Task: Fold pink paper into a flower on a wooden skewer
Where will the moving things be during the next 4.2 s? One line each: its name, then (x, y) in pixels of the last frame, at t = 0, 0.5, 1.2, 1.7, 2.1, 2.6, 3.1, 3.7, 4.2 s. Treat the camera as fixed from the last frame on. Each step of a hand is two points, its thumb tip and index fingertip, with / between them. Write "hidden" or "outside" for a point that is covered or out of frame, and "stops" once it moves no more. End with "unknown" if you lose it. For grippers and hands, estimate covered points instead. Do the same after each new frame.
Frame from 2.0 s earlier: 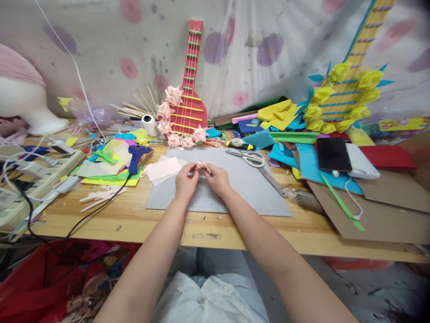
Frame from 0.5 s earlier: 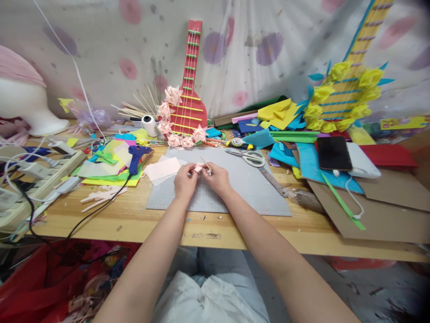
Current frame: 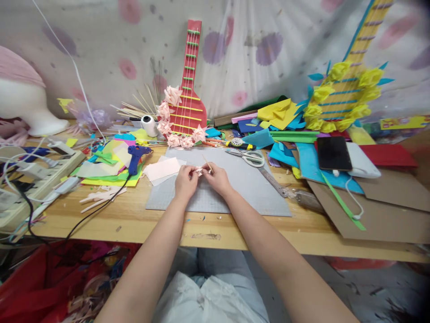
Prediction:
pink paper flower: (200, 170) (199, 168) (198, 170) (198, 168) (201, 167) (200, 166) (200, 163) stops
wooden skewer: (208, 164) (210, 163) (208, 166) (211, 161) (216, 160) (215, 160) (211, 168) stops
left hand: (196, 172)/(198, 170) (196, 170)/(197, 167) (193, 170)/(194, 167) (198, 172)/(193, 167) (206, 177)/(200, 169) (197, 171)/(196, 171) (193, 173)/(191, 170) (198, 168)/(200, 169) (200, 168)/(200, 165)
right hand: (204, 171)/(201, 170) (203, 171)/(202, 167) (204, 171)/(201, 169) (205, 170)/(204, 166) (207, 167)/(208, 164) (206, 167)/(208, 163) (207, 168)/(207, 169) (208, 168)/(205, 163) (208, 166)/(207, 161)

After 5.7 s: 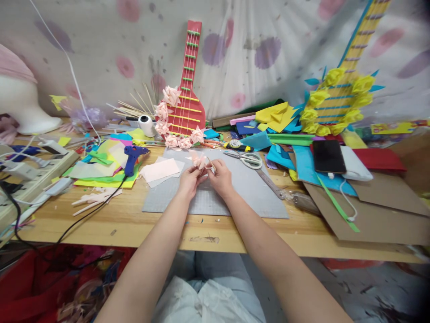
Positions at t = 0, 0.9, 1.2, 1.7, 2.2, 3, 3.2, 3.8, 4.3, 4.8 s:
pink paper flower: (200, 162) (204, 165) (199, 162) (192, 161) (200, 168) (203, 168) (203, 168) (197, 171) (195, 170) (198, 167)
wooden skewer: (211, 167) hidden hidden (192, 172) (196, 173) (201, 176) (201, 176) hidden hidden hidden
left hand: (203, 167)/(202, 166) (204, 171)/(204, 168) (199, 166)/(199, 166) (189, 163)/(186, 166) (198, 172)/(198, 166) (202, 173)/(201, 166) (201, 172)/(201, 167) (198, 170)/(197, 167) (195, 168)/(193, 168) (194, 169)/(194, 167)
right hand: (209, 169)/(206, 167) (208, 167)/(210, 163) (207, 165)/(209, 164) (195, 174)/(196, 180) (201, 173)/(201, 180) (202, 172)/(206, 180) (202, 172)/(206, 180) (200, 178)/(201, 185) (202, 177)/(204, 177) (203, 175)/(208, 179)

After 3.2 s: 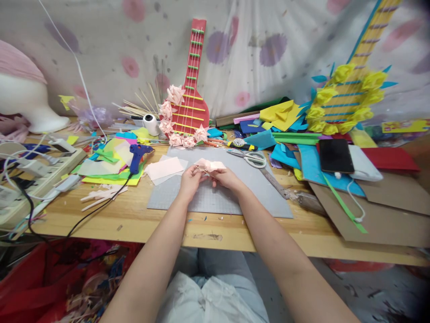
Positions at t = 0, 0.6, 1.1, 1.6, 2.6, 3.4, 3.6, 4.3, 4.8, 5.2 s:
pink paper flower: (207, 166) (201, 169) (199, 168) (202, 166) (198, 161) (196, 164) (197, 167) (201, 166) (201, 162) (196, 160)
wooden skewer: (205, 174) hidden hidden hidden (199, 169) (201, 174) (200, 175) (209, 182) (208, 178) (204, 174)
left hand: (205, 171)/(205, 166) (202, 168)/(201, 166) (198, 166)/(197, 166) (198, 168)/(198, 165) (195, 170)/(191, 171) (192, 167)/(194, 169) (194, 168)/(195, 165) (200, 167)/(201, 168) (200, 165)/(198, 166) (197, 162)/(193, 167)
right hand: (206, 170)/(210, 178) (203, 177)/(204, 183) (205, 176)/(208, 176) (207, 174)/(212, 177) (205, 173)/(209, 176) (202, 175)/(205, 177) (202, 173)/(207, 174) (205, 170)/(212, 167) (207, 166)/(214, 166) (202, 177)/(207, 174)

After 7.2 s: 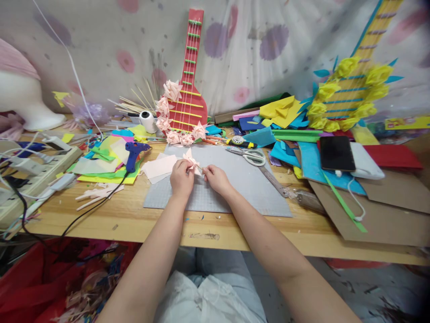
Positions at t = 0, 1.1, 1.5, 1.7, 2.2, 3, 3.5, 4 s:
left hand: (194, 166)/(194, 167) (191, 165)/(190, 165) (192, 164)/(189, 165) (191, 165)/(188, 165) (193, 164)/(189, 164) (192, 165)/(191, 166) (183, 162)/(174, 158) (184, 160)/(176, 159)

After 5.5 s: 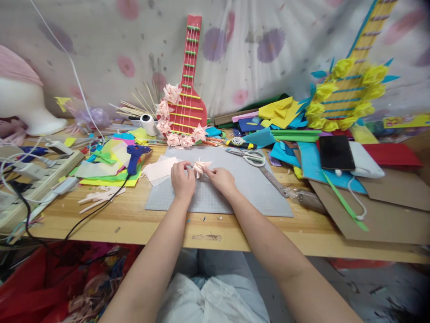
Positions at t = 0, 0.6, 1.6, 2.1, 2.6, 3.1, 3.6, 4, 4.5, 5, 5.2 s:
left hand: (188, 170)/(190, 164) (202, 171)/(202, 169) (195, 163)/(195, 164) (198, 171)/(197, 163) (199, 175)/(200, 162) (199, 172)/(201, 161) (198, 169)/(196, 157) (196, 169)/(197, 162) (196, 168)/(198, 169) (194, 169)/(193, 169) (193, 170)/(191, 170)
right hand: (203, 166)/(210, 181) (207, 165)/(212, 178) (205, 168)/(208, 173) (204, 169)/(209, 175) (210, 164)/(216, 173) (208, 166)/(214, 173) (204, 166)/(212, 173) (200, 169)/(210, 175) (200, 169)/(209, 176) (201, 171)/(206, 170) (201, 173)/(204, 171)

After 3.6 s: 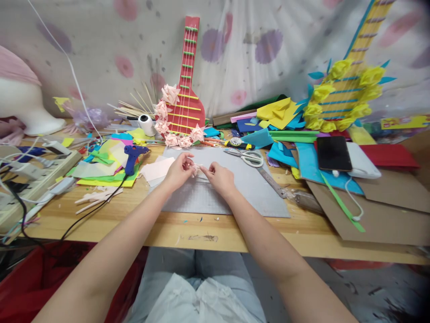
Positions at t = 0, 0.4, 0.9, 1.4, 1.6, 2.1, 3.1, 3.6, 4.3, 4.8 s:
left hand: (195, 169)/(194, 158) (194, 169)/(194, 162) (194, 169)/(195, 170) (192, 169)/(190, 170) (190, 170)/(188, 170) (190, 173)/(188, 171) (190, 168)/(190, 167) stops
right hand: (201, 167)/(210, 173) (197, 169)/(207, 175) (197, 169)/(207, 176) (198, 171)/(204, 170) (199, 173)/(202, 171) (199, 172)/(202, 173) stops

